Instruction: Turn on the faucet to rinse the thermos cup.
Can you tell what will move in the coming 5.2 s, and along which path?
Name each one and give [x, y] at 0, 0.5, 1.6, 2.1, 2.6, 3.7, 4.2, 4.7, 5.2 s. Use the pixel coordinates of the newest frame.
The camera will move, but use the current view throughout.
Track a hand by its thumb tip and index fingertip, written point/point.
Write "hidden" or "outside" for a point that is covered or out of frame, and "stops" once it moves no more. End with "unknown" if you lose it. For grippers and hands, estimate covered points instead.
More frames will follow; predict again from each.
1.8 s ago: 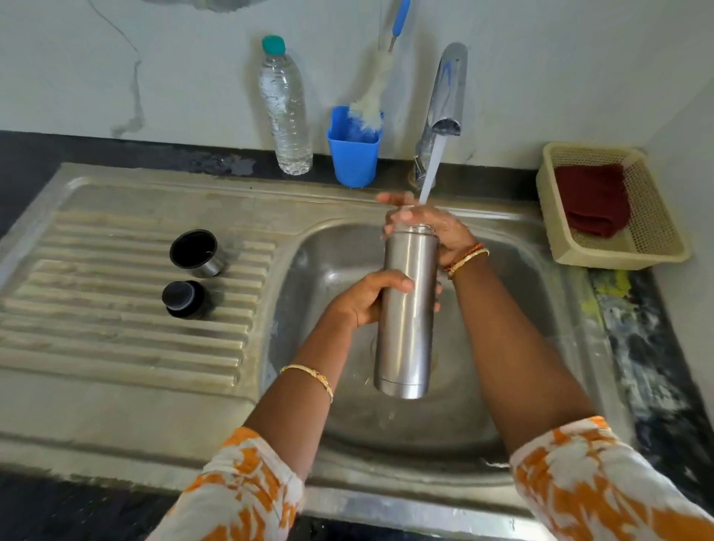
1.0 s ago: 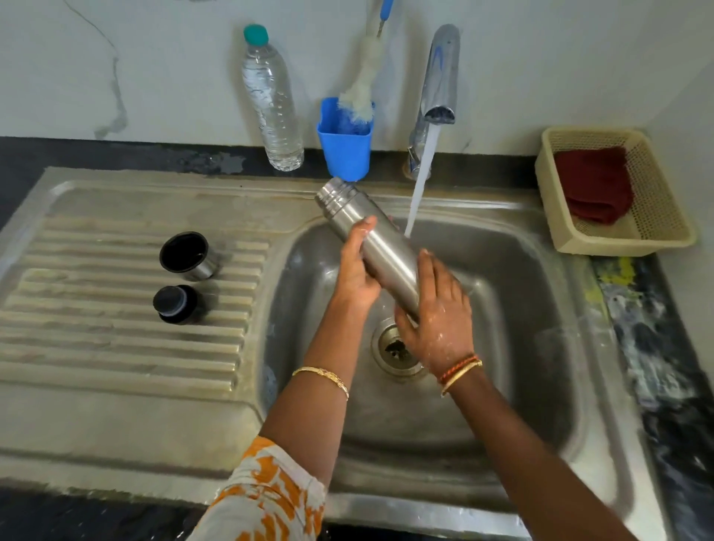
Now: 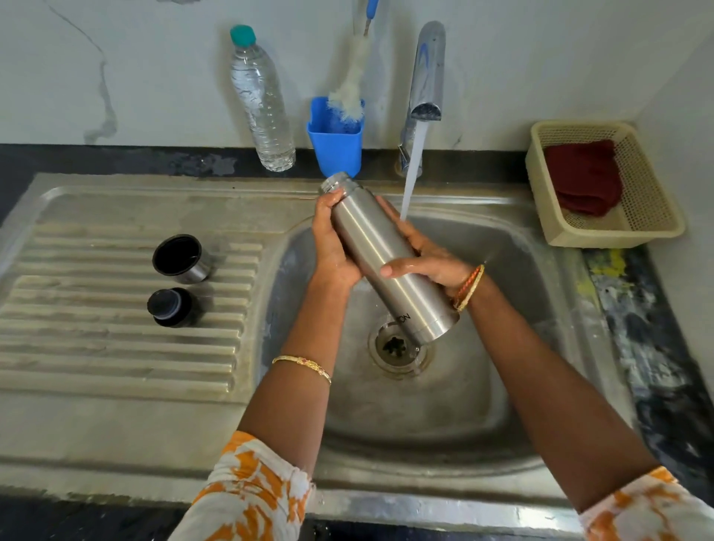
stainless steel thermos bottle: [389, 259] [396, 249] [384, 248] [380, 245] [371, 284] [405, 264] [368, 252] [382, 251] [411, 244]
left hand: [347, 189]/[366, 198] [368, 182]/[381, 192] [347, 180]/[369, 188] [351, 247]/[358, 237] [346, 296]/[364, 319] [353, 228]/[349, 236] [359, 216]/[348, 208] [362, 190]/[354, 180] [437, 204]/[422, 204]
right hand: [374, 276]/[375, 201] [383, 274]/[388, 198] [373, 241]/[367, 184] [427, 216]/[426, 226] [364, 229]/[366, 209] [467, 237]/[448, 242] [371, 211]/[366, 234] [346, 229]/[357, 206] [380, 287]/[399, 249]

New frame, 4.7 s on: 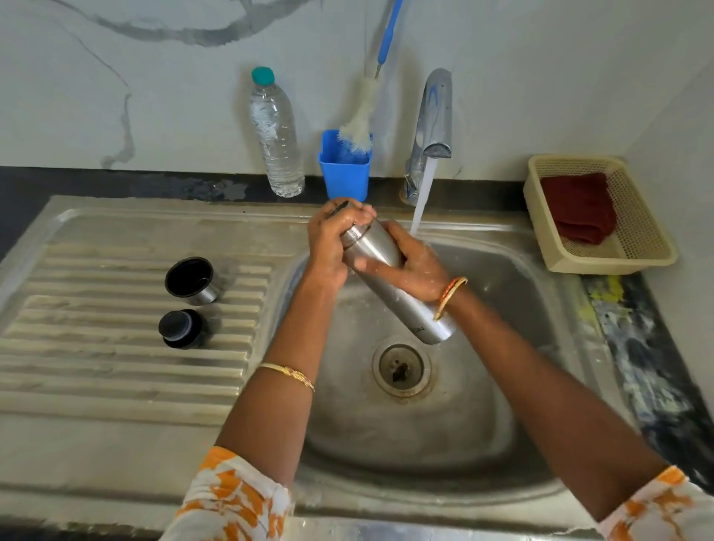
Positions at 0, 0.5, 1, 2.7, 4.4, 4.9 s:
stainless steel thermos bottle: [392, 276] [418, 269] [414, 265] [451, 314] [405, 303] [410, 299]
left hand: [373, 218]/[366, 209] [443, 232]/[429, 232] [441, 239]/[424, 219] [394, 298]/[397, 310] [433, 297]/[410, 258] [435, 285]/[407, 254]
right hand: [357, 255]/[366, 232] [387, 310]/[405, 273] [386, 300]/[403, 266] [453, 306]/[420, 339] unknown

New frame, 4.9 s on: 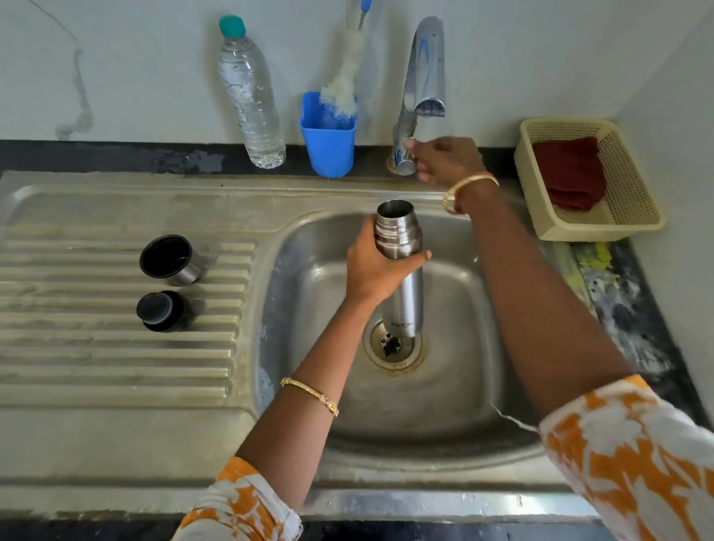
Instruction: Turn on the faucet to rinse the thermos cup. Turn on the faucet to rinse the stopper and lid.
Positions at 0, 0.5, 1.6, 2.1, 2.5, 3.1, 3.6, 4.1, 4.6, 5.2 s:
stainless steel thermos bottle: [400, 272] [416, 306] [453, 321] [420, 314] [299, 283] outside [20, 212] [26, 211] [18, 228] [18, 228]
black thermos stopper: [161, 310] [161, 310] [161, 310] [161, 310] [161, 310] [161, 310] [161, 310] [161, 310] [161, 310] [233, 330]
left hand: [426, 257]/[397, 225] [381, 281]/[375, 306] [331, 314]/[346, 330] [344, 301]/[366, 322] [303, 281]/[272, 225] outside outside [5, 241]/outside [91, 342]/[90, 327] [223, 368]/[223, 298]
right hand: [403, 143]/[411, 158] [432, 324]/[459, 280] [441, 288]/[481, 227] [493, 290]/[518, 285] [339, 346]/[343, 314] [14, 276]/[61, 214] [46, 287]/[85, 240] [47, 294]/[93, 240] [141, 333]/[192, 295] [215, 339]/[227, 306]

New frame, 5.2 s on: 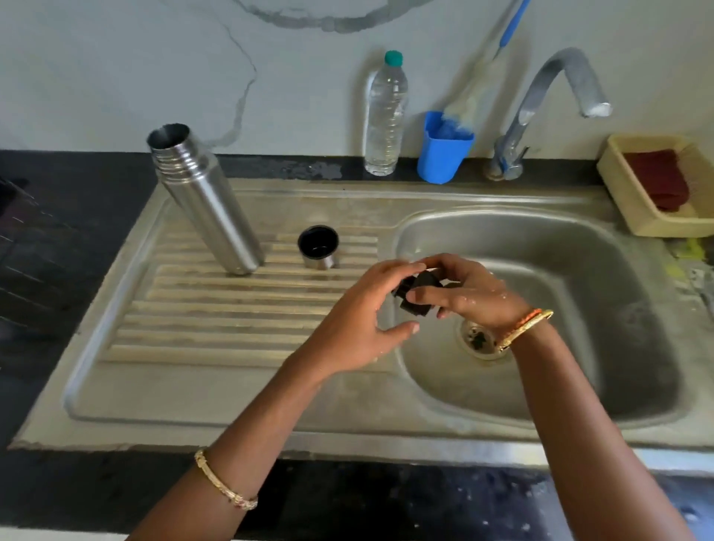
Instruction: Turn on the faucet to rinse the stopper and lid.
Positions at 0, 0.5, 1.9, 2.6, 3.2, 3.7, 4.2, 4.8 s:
black thermos stopper: [418, 291] [497, 234] [505, 211] [518, 220] [497, 213] [501, 214] [512, 227] [520, 224]
left hand: [418, 320]/[423, 260] [517, 224]/[502, 226] [527, 227]/[523, 197] [540, 221]/[522, 199] [495, 191]/[509, 220] [493, 199]/[520, 219] [514, 207]/[518, 232] [515, 217]/[513, 223]
right hand: [409, 296]/[409, 273] [543, 153]/[530, 177] [524, 203]/[508, 191] [524, 208]/[515, 217] [511, 191]/[505, 214] [513, 208]/[508, 203] [508, 209]/[498, 217] [535, 204]/[504, 218]

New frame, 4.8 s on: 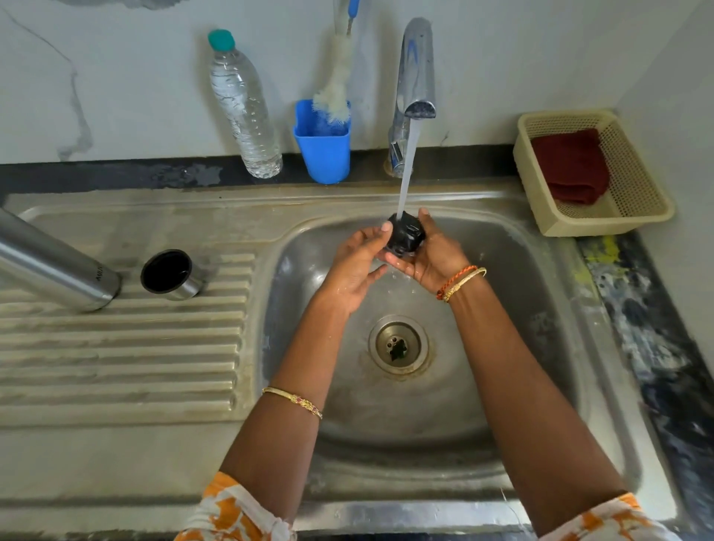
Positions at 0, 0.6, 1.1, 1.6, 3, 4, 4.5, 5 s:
black thermos stopper: [405, 233] [390, 225] [406, 211] [399, 207] [399, 237] [383, 221] [391, 211] [376, 225]
left hand: [391, 228]/[389, 236] [391, 243]/[378, 235] [410, 217]/[393, 195] [388, 218]/[389, 192] [384, 219]/[401, 242] [370, 198]/[383, 218] [373, 196]/[377, 202] [360, 208]/[375, 229]
right hand: [418, 210]/[389, 227] [390, 223]/[387, 218] [423, 206]/[403, 211] [405, 218]/[418, 202] [414, 246]/[412, 219] [402, 234]/[406, 206] [404, 225]/[413, 196] [390, 236]/[389, 204]

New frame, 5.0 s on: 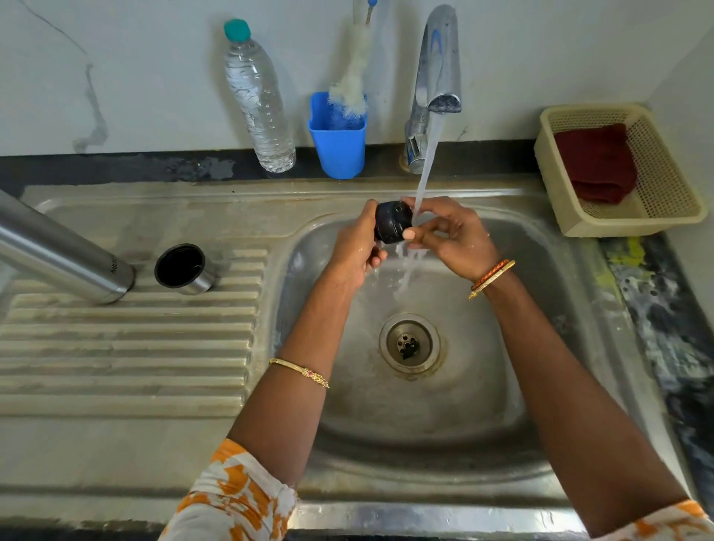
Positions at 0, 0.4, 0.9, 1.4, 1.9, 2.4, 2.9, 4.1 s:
black thermos stopper: [392, 222] [402, 225] [419, 280] [404, 272] [370, 251] [380, 269] [376, 327] [150, 334]
left hand: [375, 204]/[390, 226] [379, 209]/[395, 249] [391, 247]/[396, 270] [408, 249]/[413, 265] [376, 236]/[373, 239] [385, 245]/[389, 261] [306, 302]/[300, 319] [107, 322]/[128, 294]
right hand: [406, 234]/[405, 201] [393, 251]/[402, 214] [407, 291]/[426, 282] [392, 289]/[399, 256] [411, 138]/[426, 157] [390, 278]/[392, 233] [352, 330]/[385, 308] [176, 302]/[191, 262]

